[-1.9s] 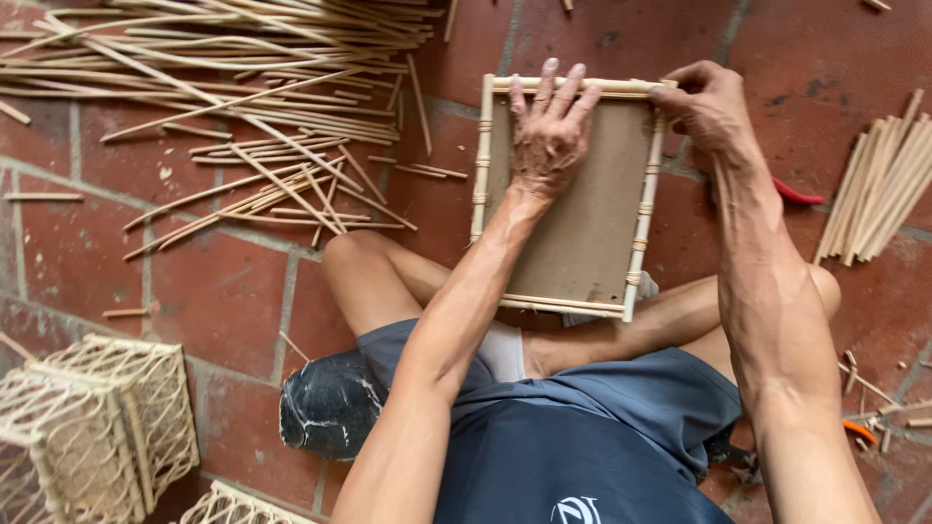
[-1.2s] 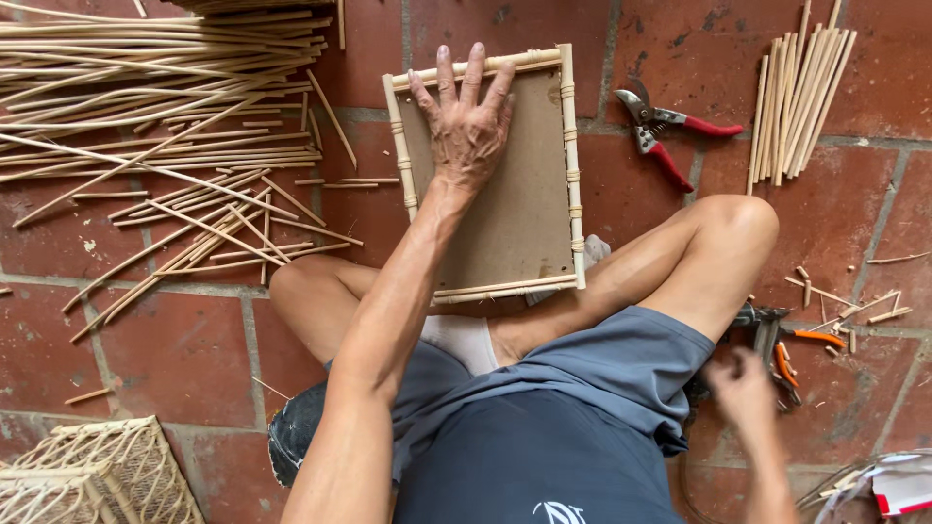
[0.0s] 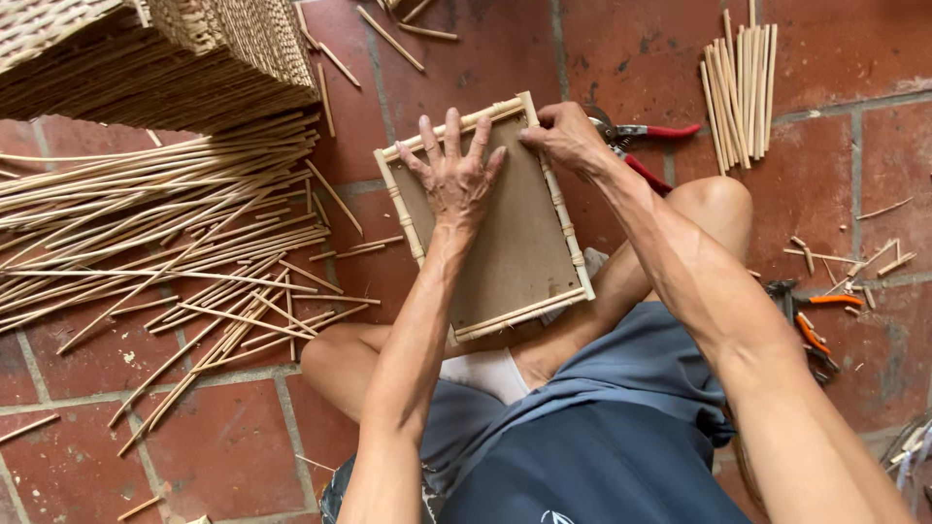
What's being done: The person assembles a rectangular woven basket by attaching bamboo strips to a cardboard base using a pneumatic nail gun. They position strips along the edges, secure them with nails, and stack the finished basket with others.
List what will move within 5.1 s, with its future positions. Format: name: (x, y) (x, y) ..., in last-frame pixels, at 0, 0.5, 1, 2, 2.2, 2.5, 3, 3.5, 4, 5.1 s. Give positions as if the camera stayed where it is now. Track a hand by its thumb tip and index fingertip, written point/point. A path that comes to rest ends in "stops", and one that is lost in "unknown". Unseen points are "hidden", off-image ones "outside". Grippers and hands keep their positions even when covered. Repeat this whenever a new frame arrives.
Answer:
rectangular bamboo basket with cardboard base: (485, 218) (483, 223) (477, 203) (488, 189) (485, 191) (484, 200) (483, 199) (490, 200) (489, 199) (491, 192)
black and silver pneumatic nail gun: (783, 313) (783, 313) (783, 313) (783, 313) (786, 311) (774, 304) (664, 142) (582, 120) (519, 139) (401, 180)
short bamboo strip: (454, 134) (456, 139) (445, 120) (455, 99) (455, 104) (455, 112) (454, 107) (460, 107) (458, 106) (438, 103)
left hand: (504, 152)/(486, 115) (501, 161)/(485, 128) (498, 140)/(475, 106) (504, 114)/(482, 76) (506, 124)/(487, 88) (493, 127)/(482, 93) (495, 124)/(485, 88) (498, 121)/(490, 87) (439, 132)/(428, 77) (381, 111)/(375, 104)
right hand: (519, 136)/(524, 130) (518, 145)/(528, 132) (527, 164)/(535, 165) (746, 330)/(782, 300) (727, 335)/(772, 299) (759, 312)/(785, 315) (659, 177)/(648, 151) (604, 143)/(609, 142) (569, 154)/(571, 147) (511, 167)/(509, 161)

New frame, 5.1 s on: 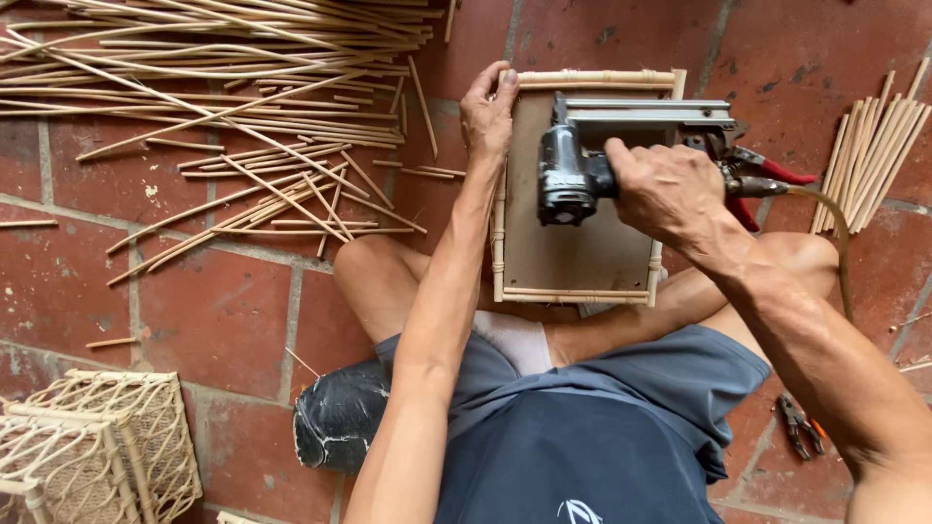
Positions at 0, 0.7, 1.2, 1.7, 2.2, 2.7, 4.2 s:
rectangular bamboo basket with cardboard base: (582, 186) (578, 180) (560, 162) (544, 153) (540, 130) (561, 124) (605, 151)
black and silver pneumatic nail gun: (619, 157) (639, 196) (694, 376) (687, 350) (720, 261) (707, 255) (755, 259)
left hand: (515, 69)/(507, 58) (510, 60)/(504, 52) (479, 209)/(481, 219) (488, 212)/(488, 214) (480, 190)/(484, 192) (480, 125)/(477, 126) (356, 101)/(357, 96)
right hand: (630, 172)/(631, 167) (646, 220)/(638, 186) (653, 417)/(687, 372) (673, 398)/(690, 376) (687, 287)/(710, 278) (673, 288)/(702, 274) (707, 167)/(694, 195)

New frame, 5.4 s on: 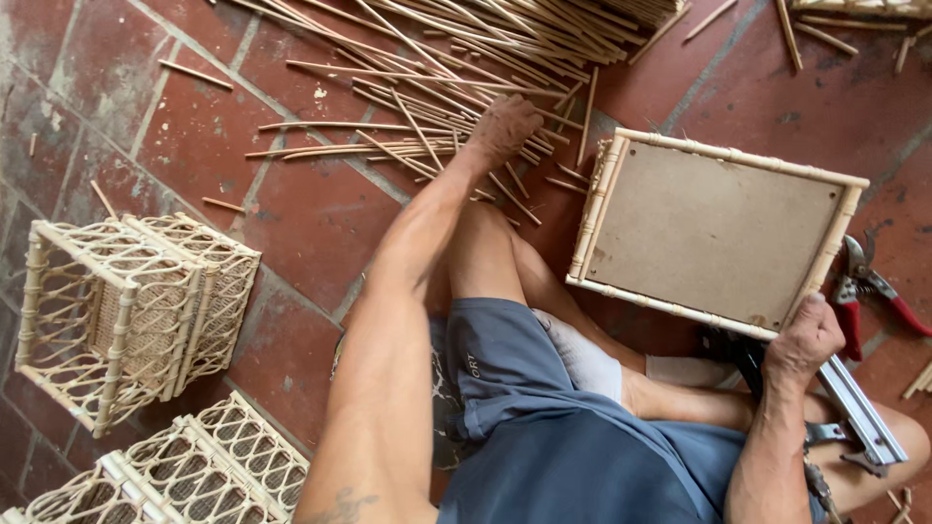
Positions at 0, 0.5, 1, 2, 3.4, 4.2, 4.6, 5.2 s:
red-handled pruning shears: (862, 291) (862, 291) (862, 291) (862, 291) (883, 307) (716, 364) (663, 326) outside
long bamboo strip: (473, 87) (602, 134) (690, 193) (653, 303) (683, 308) (818, 275) (786, 287) (781, 368)
long bamboo strip: (473, 92) (604, 141) (692, 201) (667, 319) (706, 328) (836, 293) (799, 303) outside
left hand: (538, 119)/(540, 122) (687, 169)/(709, 148) (692, 205)/(703, 194) (558, 293)/(565, 282) (591, 289)/(592, 282) (685, 275)/(679, 269) (675, 283)/(664, 278) (550, 195)/(554, 177)
right hand: (817, 292)/(790, 316) (825, 243)/(872, 210) (838, 243)/(835, 245) (803, 336)/(795, 327) (845, 328)/(850, 324) (693, 387)/(695, 362) (646, 355)/(654, 335) outside

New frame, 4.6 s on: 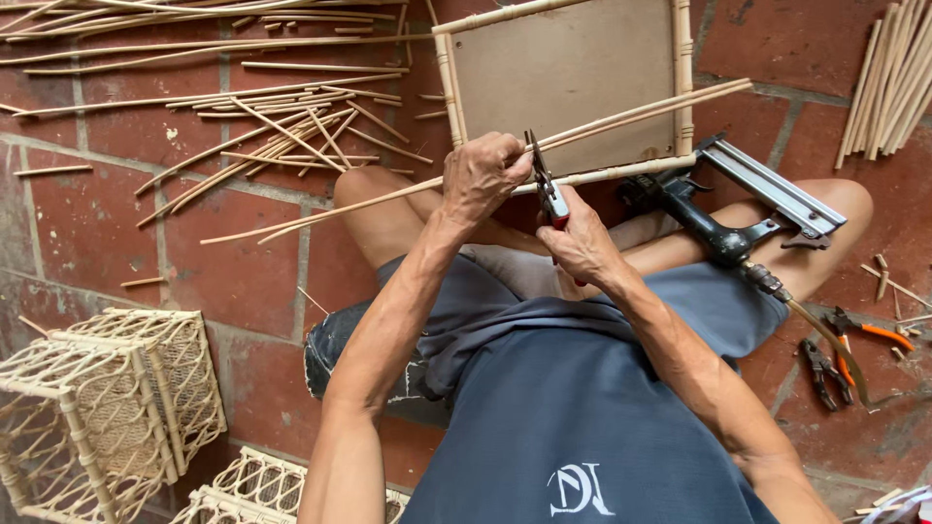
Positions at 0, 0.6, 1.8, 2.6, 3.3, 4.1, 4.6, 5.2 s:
rectangular bamboo basket with cardboard base: (565, 87) (565, 87) (572, 85) (572, 100) (566, 106) (562, 102) (565, 94) (575, 93)
red-handled pruning shears: (552, 199) (838, 60) (823, 76) stops
long bamboo strip: (638, 111) (666, 188) (881, 117) (562, 12) (571, 12) (569, 7) stops
long bamboo strip: (638, 116) (785, 59) stops
left hand: (528, 151)/(519, 151) (396, 125)/(390, 106) (583, 12)/outside (586, 15)/outside (560, 21)/(568, 15) (573, 33)/(582, 22) (578, 23)/(591, 10) (580, 27)/(595, 11)
right hand: (544, 231)/(545, 211) (818, 89)/(823, 103) (906, 238)/(910, 234) (659, 10)/(661, 3) outside (610, 21)/(604, 47) (615, 29)/(630, 59) outside

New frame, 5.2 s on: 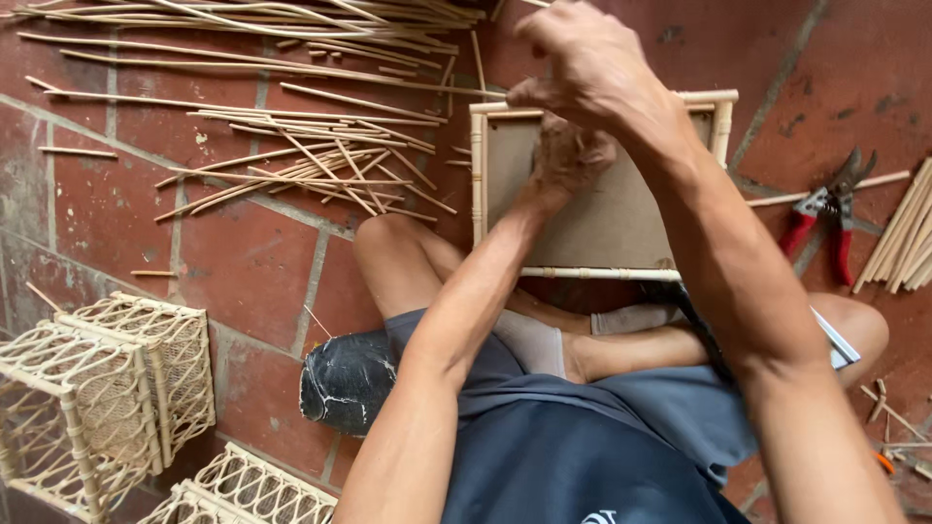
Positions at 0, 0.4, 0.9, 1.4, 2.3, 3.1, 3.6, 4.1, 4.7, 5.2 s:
rectangular bamboo basket with cardboard base: (597, 185) (600, 185) (588, 189) (593, 189) (593, 188) (594, 187) (595, 187) (599, 187) (613, 183) (616, 181)
black and silver pneumatic nail gun: (747, 330) (747, 330) (761, 344) (833, 375) (776, 218) (700, 208) (661, 201) (655, 202) (624, 199) (583, 200)
long bamboo strip: (600, 111) (606, 108) (599, 118) (602, 119) (601, 119) (607, 115) (612, 114) (615, 112) (621, 103) (624, 103)
left hand: (612, 123)/(630, 112) (613, 114)/(636, 100) (613, 128)/(643, 118) (622, 122)/(645, 114) (621, 120)/(644, 118) (589, 92)/(589, 36) (563, 84)/(549, 32) (576, 68)/(560, 12) (526, 80)/(519, 80) (515, 77)/(520, 82)
right hand: (526, 91)/(538, 56) (527, 137)/(541, 106) (723, 305)/(751, 282) (792, 352)/(812, 347) (739, 212)/(750, 211) (685, 207)/(688, 208) (650, 204)/(652, 207) (644, 203)/(647, 202) (619, 196)/(621, 196) (586, 196)/(587, 204)

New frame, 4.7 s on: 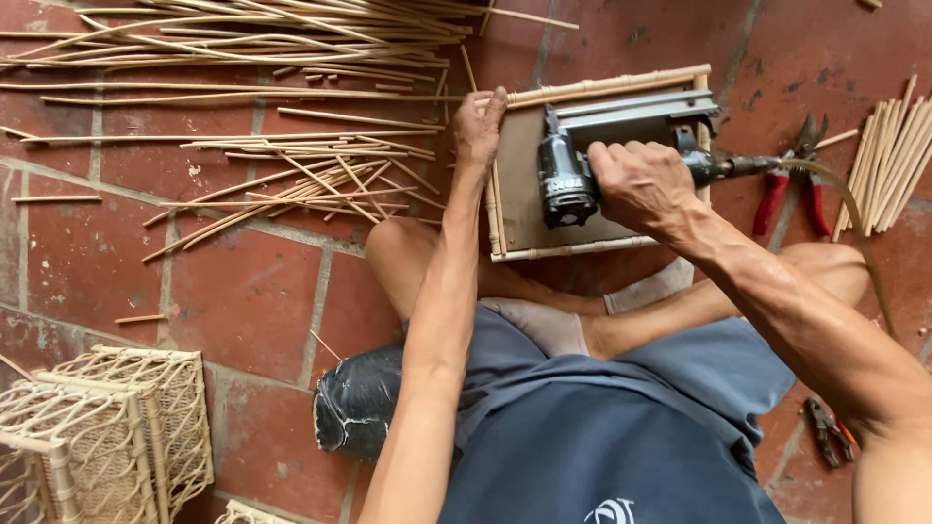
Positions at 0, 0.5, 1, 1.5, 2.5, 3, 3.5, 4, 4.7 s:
rectangular bamboo basket with cardboard base: (597, 164) (599, 162) (597, 162) (584, 166) (551, 152) (617, 118) (576, 146) (567, 151) (559, 156)
black and silver pneumatic nail gun: (619, 157) (582, 165) (655, 231) (739, 357) (712, 269) stops
long bamboo strip: (794, 153) (794, 153) (794, 153) (794, 153) (784, 152) (776, 26) (590, 77) (580, 75) (579, 78)
left hand: (509, 79)/(499, 85) (499, 78)/(501, 86) (500, 83)/(497, 93) (543, 108)/(534, 84) (464, 149)/(441, 134) (524, 92)/(486, 62) (536, 109)/(504, 65) (569, 79)/(583, 68) (560, 86)/(576, 78)
right hand: (608, 167)/(610, 166) (578, 172)/(580, 179) (632, 250)/(627, 211) (699, 345)/(710, 311) (694, 182)/(695, 178) (822, 117)/(825, 116) (686, 71)/(698, 63) (705, 74)/(708, 64) (650, 72)/(660, 71)

